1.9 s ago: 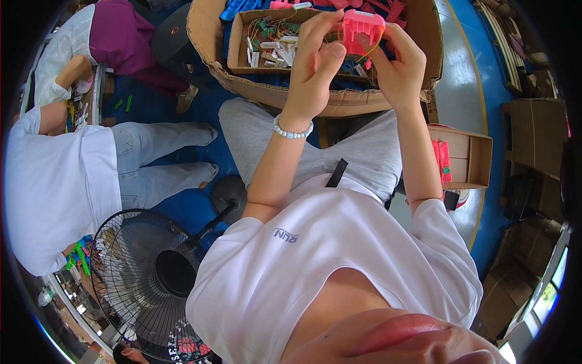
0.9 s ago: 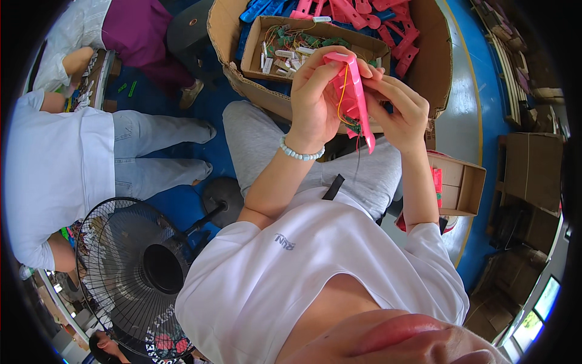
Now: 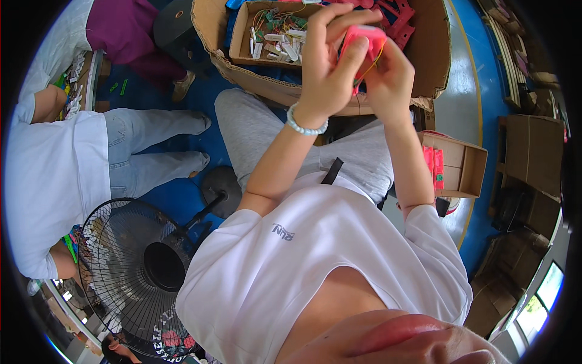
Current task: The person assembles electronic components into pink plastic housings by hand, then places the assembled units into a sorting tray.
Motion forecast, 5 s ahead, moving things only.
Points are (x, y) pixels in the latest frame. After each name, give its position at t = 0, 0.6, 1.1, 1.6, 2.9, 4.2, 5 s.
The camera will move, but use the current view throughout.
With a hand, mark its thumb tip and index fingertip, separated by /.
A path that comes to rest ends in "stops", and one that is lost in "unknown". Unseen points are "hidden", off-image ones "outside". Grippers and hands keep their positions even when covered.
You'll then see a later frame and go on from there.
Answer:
pink plastic housing with wired circuit board: (362, 53) (367, 53) (468, 156) (444, 177) (445, 166) stops
pink plastic housing: hidden hidden hidden hidden (271, 1) outside (320, 19)
green circuit board with wires and white module: hidden hidden hidden hidden hidden (293, 2) (322, 26)
left hand: (361, 39)/(356, 11) (355, 48)/(365, 42) (387, 121)/(397, 115) (295, 67)/(302, 60) (257, 30)/(252, 13) (276, 2)/outside (295, 10)/outside
right hand: (357, 53)/(361, 38) (370, 68)/(376, 46) (460, 160)/(472, 162) (442, 178)/(446, 174) (295, 6)/(279, 7) outside (340, 20)/(339, 13)

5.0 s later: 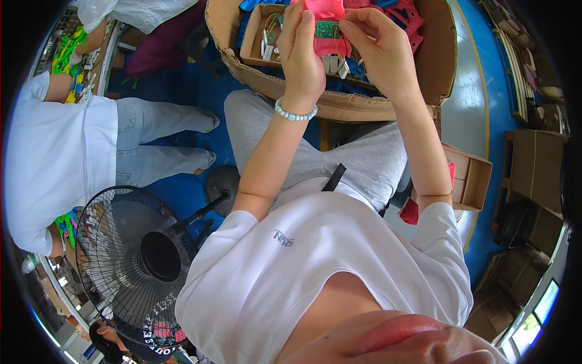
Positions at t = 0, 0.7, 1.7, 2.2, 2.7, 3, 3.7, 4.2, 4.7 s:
pink plastic housing: (326, 23) (332, 27) (345, 31) (328, 16) (334, 38) (341, 49) (347, 58) (353, 68) (339, 60)
green circuit board with wires and white module: (327, 30) (332, 33) (343, 37) (322, 9) (333, 56) (335, 70) (341, 82) (346, 97) (331, 86)
left hand: (302, 13)/outside (313, 22)/(321, 6) (321, 23)/(304, 2) outside (331, 38)/(339, 14) (323, 38)/(343, 25) (332, 47)/(353, 37) (329, 57)/(358, 67) (326, 65)/(319, 51)
right hand: (345, 25)/(345, 18) (353, 28)/(354, 24) (358, 29)/(356, 14) (344, 65)/(345, 44) (379, 6)/outside (379, 9)/outside (371, 18)/(359, 5) (350, 29)/(345, 18) (346, 59)/(337, 41)

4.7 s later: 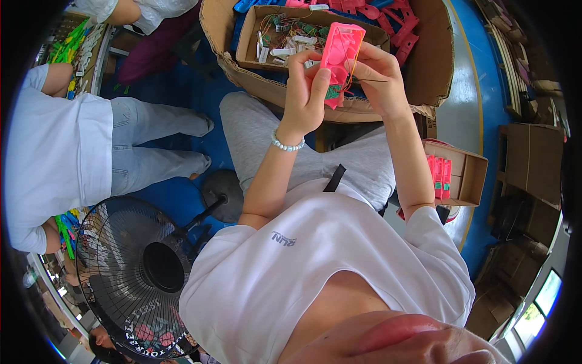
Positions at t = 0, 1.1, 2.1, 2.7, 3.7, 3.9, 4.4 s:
pink plastic housing: (339, 64) (358, 67) (330, 45) (415, 110) (451, 180) stops
green circuit board with wires and white module: (333, 92) hidden (332, 51) (410, 138) (452, 187) stops
left hand: (327, 70)/(318, 55) (356, 63)/(362, 37) (315, 25)/(336, 25) (428, 133)/(432, 105) (321, 78)/(314, 75) (320, 81)/(313, 83) (324, 78)/(327, 68)
right hand: (346, 64)/(337, 45) (345, 70)/(348, 48) (349, 92)/(351, 81) (412, 151)/(432, 134) (477, 119)/(480, 114) (409, 37)/(411, 37) (408, 51)/(414, 52)

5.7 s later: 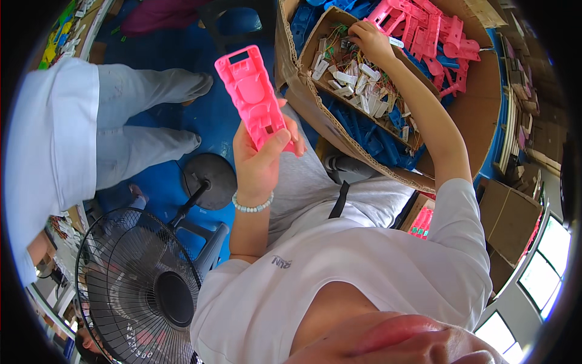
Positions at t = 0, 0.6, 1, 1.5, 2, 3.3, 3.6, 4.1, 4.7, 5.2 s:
pink plastic housing: (255, 98) (372, 62) (442, 108) (445, 123) (452, 128) (468, 136) (465, 133) (446, 154) (427, 155) (439, 169)
green circuit board with wires and white module: (350, 39) (433, 55) (443, 128) (453, 139) (446, 134) (460, 123) (450, 119) (431, 175) (413, 171) (421, 183)
left hand: (283, 130)/(281, 98) (396, 108)/(388, 78) (447, 139)/(446, 110) (453, 147)/(457, 122) (448, 115)/(457, 96) (476, 127)/(482, 92) (469, 135)/(477, 94) (447, 152)/(453, 134) (442, 159)/(447, 143) (437, 176)/(453, 171)
right hand: (353, 37)/(351, 31) (435, 61)/(437, 36) (452, 131)/(455, 109) (467, 148)/(465, 135) (461, 140)/(457, 126) (452, 149)/(450, 126) (442, 137)/(444, 126) (490, 143)/(497, 142) (467, 126)/(473, 119) (458, 123)/(469, 112)

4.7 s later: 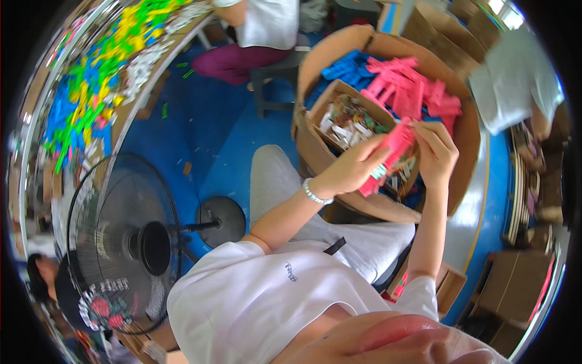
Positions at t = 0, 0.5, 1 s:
pink plastic housing: (387, 157) (397, 164) (388, 144)
left hand: (393, 149)/(402, 147) (383, 150)/(403, 156) (381, 148)/(384, 136)
right hand: (419, 134)/(418, 124) (409, 131)/(415, 120) (404, 148)/(402, 127)

